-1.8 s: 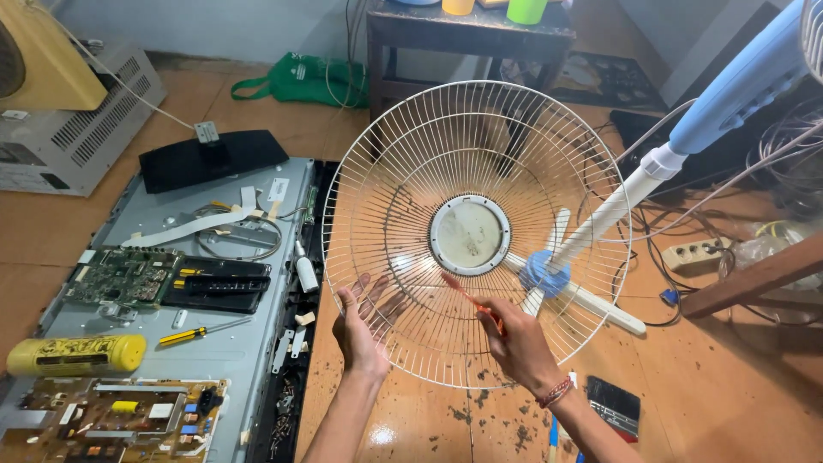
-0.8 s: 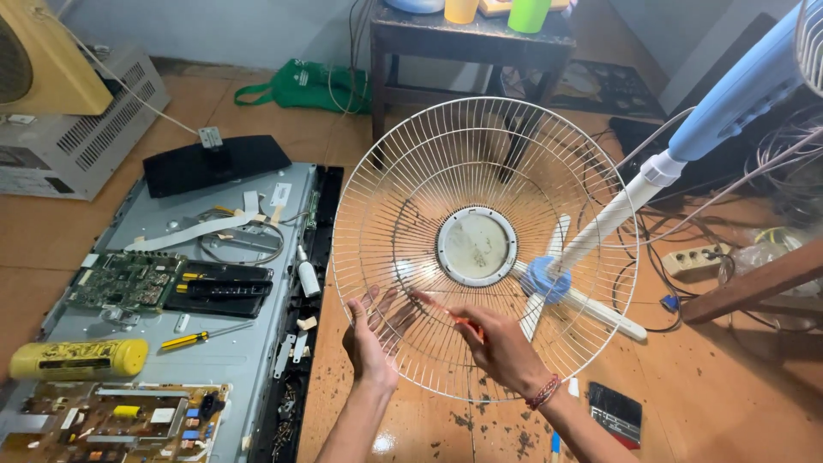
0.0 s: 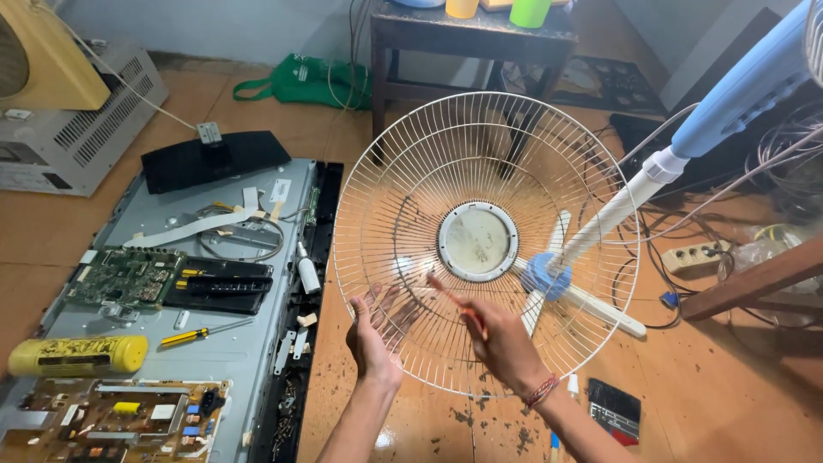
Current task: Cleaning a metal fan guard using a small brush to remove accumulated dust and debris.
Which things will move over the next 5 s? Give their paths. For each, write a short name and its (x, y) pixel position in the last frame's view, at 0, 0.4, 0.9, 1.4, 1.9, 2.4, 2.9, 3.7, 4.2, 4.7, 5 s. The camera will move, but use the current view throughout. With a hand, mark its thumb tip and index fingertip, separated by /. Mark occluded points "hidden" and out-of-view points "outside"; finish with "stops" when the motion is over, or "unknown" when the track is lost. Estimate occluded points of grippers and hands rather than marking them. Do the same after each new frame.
white wire fan guard: (481, 242) (488, 247) (481, 227) (471, 251) (471, 242) (469, 239) (470, 238) (470, 237) (467, 235) (466, 233) (466, 223)
orange toothbrush: (458, 301) (445, 328) (437, 377) (453, 400) (467, 330) (467, 328) (472, 323) (475, 337) (480, 326) (471, 331) (463, 322)
left hand: (350, 298)/(377, 284) (355, 300)/(383, 286) (355, 292)/(382, 273) (340, 264)/(367, 258) (334, 269)/(362, 260) (332, 273)/(360, 263) (332, 276)/(361, 265) stops
right hand: (459, 313)/(452, 300) (452, 339)/(441, 333) (475, 369)/(451, 361) (487, 377)/(468, 382) (481, 341)/(471, 325) (484, 338)/(474, 332) (489, 335)/(478, 329) (495, 346)/(481, 339) (498, 335)/(483, 327) (491, 338)/(475, 332) (479, 331)/(462, 322)

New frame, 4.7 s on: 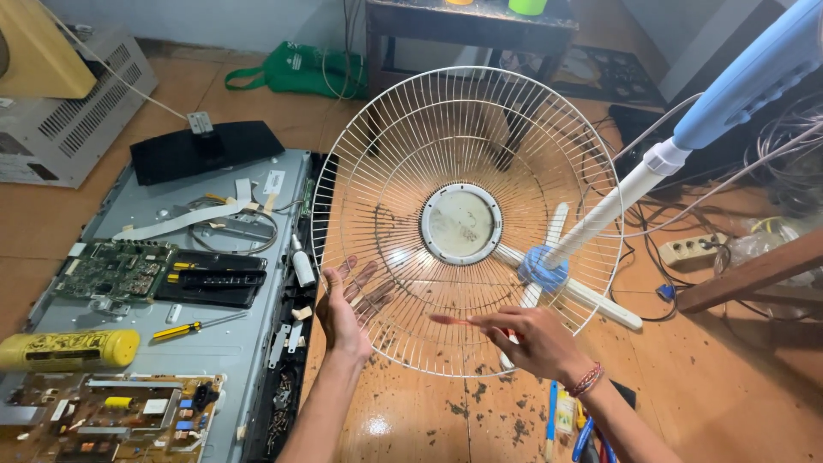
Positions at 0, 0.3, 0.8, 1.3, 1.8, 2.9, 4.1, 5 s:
orange toothbrush: (468, 323) (459, 313) (458, 309) (456, 318) (451, 334) (443, 326) (459, 297) (459, 279)
left hand: (319, 272)/(351, 256) (321, 269)/(350, 256) (322, 271)/(351, 255) (322, 272)/(353, 256) (325, 275)/(354, 259) (324, 278)/(355, 259) (329, 282)/(358, 265) (331, 281)/(363, 269)
right hand: (487, 330)/(471, 324) (476, 323)/(459, 314) (474, 318)/(460, 308) (471, 330)/(458, 321) (470, 342)/(453, 333) (462, 335)/(447, 326) (468, 310)/(458, 296) (470, 295)/(459, 280)

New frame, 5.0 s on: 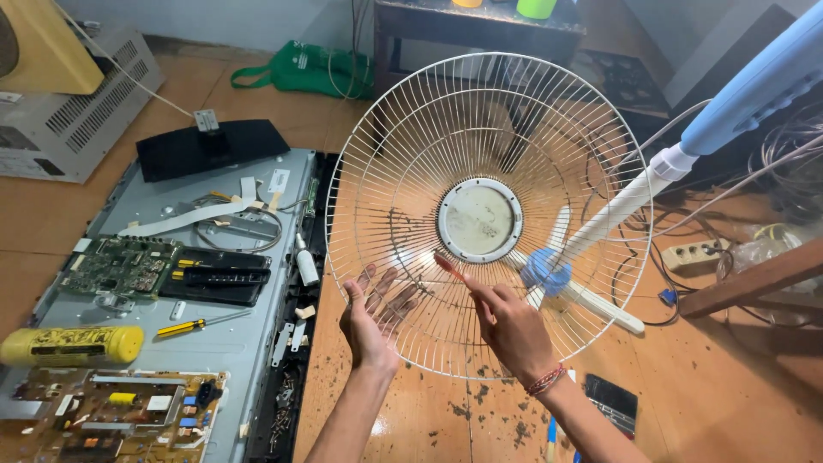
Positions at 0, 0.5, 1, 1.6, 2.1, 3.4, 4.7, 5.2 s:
orange toothbrush: (465, 280) (474, 273) (450, 306) (451, 315) (434, 331) (469, 308) (470, 303) (474, 293)
right hand: (477, 297)/(466, 282) (483, 287)/(472, 271) (460, 317)/(447, 307) (462, 325)/(449, 319) (451, 342)/(437, 334) (484, 317)/(468, 310) (486, 313)/(471, 307) (487, 308)/(480, 289)

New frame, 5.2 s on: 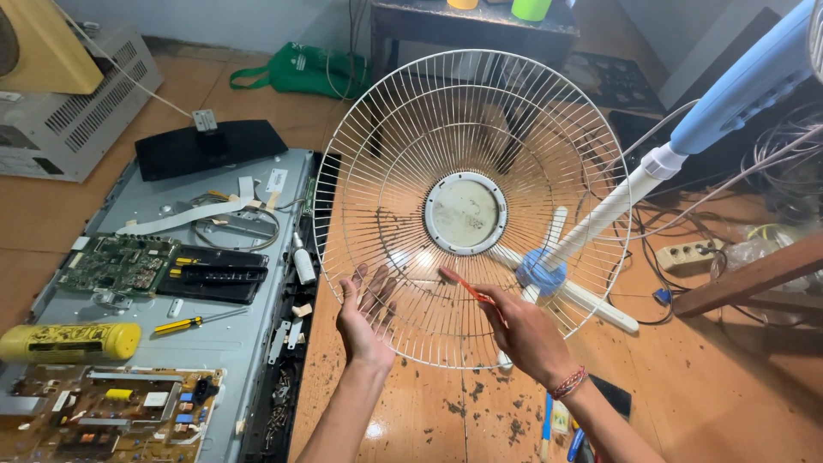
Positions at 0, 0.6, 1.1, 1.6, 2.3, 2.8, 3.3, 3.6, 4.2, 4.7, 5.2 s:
orange toothbrush: (471, 291) (462, 306) (477, 296) (473, 295) (477, 294) (482, 290) (452, 302) (468, 308) (430, 324) (424, 323) (436, 306)
left hand: (341, 279)/(365, 264) (339, 280)/(363, 265) (339, 280)/(361, 264) (339, 286)/(360, 267) (343, 284)/(364, 266) (344, 283)/(365, 266) (344, 281)/(366, 264) (346, 281)/(369, 265) (350, 290)/(372, 271) (353, 288)/(374, 270) (357, 289)/(376, 268)
right hand: (483, 306)/(476, 287) (476, 318)/(465, 303) (493, 308)/(481, 293) (488, 313)/(474, 294) (494, 308)/(483, 287) (498, 308)/(486, 290) (468, 318)/(458, 304) (484, 321)/(474, 314) (445, 333)/(436, 325) (441, 332)/(434, 325) (447, 317)/(440, 307)

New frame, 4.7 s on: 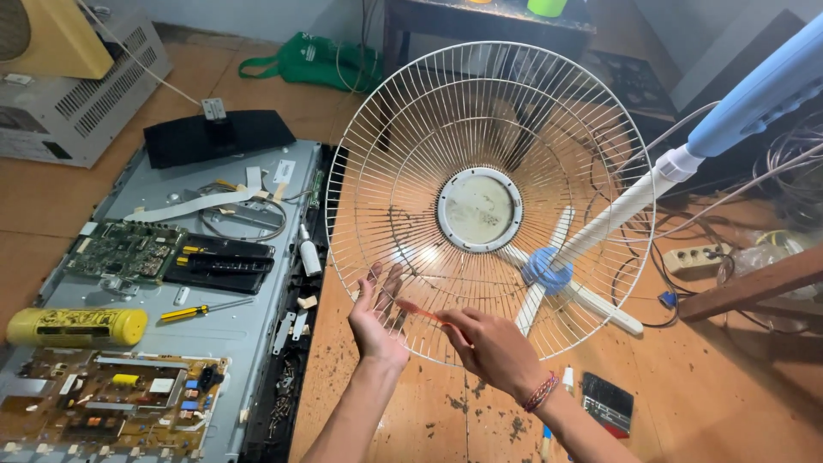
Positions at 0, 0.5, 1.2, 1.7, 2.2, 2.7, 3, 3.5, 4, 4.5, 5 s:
orange toothbrush: (431, 316) (443, 300) (436, 310) (440, 311) (432, 337) (435, 336) (428, 340) (440, 356) (447, 360) (449, 365) (449, 371)
left hand: (360, 279)/(381, 262) (364, 280)/(383, 260) (362, 281)/(380, 264) (361, 278)/(375, 260) (361, 277)/(378, 261) (360, 276)/(380, 260) (359, 275)/(378, 258) (361, 272)/(377, 256) (394, 302)/(388, 293) (349, 261)/(380, 261) (350, 249)/(388, 242)
right hand: (448, 326)/(440, 319) (454, 312)/(447, 301) (448, 319)/(442, 314) (455, 322)/(447, 315) (449, 345)/(441, 338) (456, 347)/(443, 340) (448, 350)/(434, 344) (475, 347)/(460, 340) (483, 342)/(467, 338) (483, 347)/(473, 346) (482, 349)/(473, 351)

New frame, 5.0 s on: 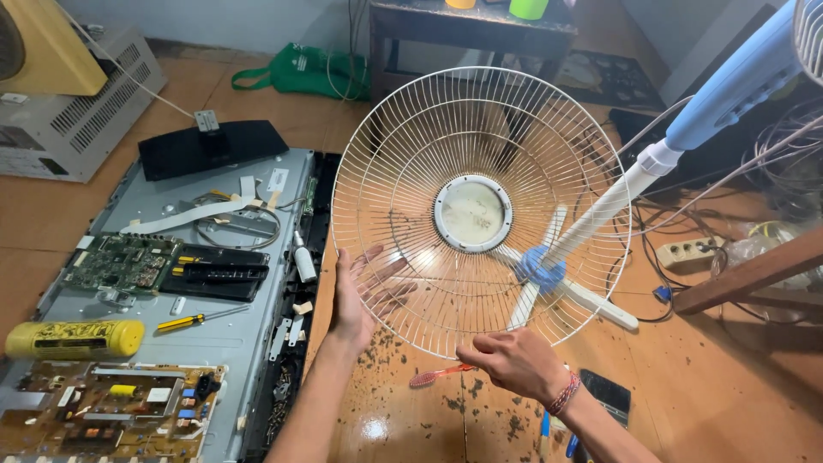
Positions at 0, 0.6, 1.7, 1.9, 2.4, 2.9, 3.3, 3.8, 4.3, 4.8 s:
white wire fan guard: (476, 213) (466, 204) (470, 215) (460, 209) (457, 203) (471, 206) (465, 201) (468, 203) stops
orange toothbrush: (445, 372) (463, 309) (462, 333) (460, 346) (445, 337) (444, 337) (444, 331) (441, 330) (447, 296) (437, 304)
left hand: (342, 252)/(381, 245) (316, 258)/(368, 244) (323, 257)/(371, 251) (315, 260)/(362, 250) (312, 263)/(362, 251) (325, 265)/(372, 251) (321, 266)/(368, 251) (328, 262)/(372, 251) (335, 248)/(368, 265) (334, 271)/(381, 262)
right hand: (477, 349)/(468, 350) (482, 320)/(472, 300) (485, 333)/(474, 333) (481, 355)/(476, 359) (465, 346)/(456, 344) (458, 347)/(451, 342) (455, 344)/(447, 336) (455, 345)/(448, 340) (463, 309)/(450, 296) (454, 316)/(439, 308)

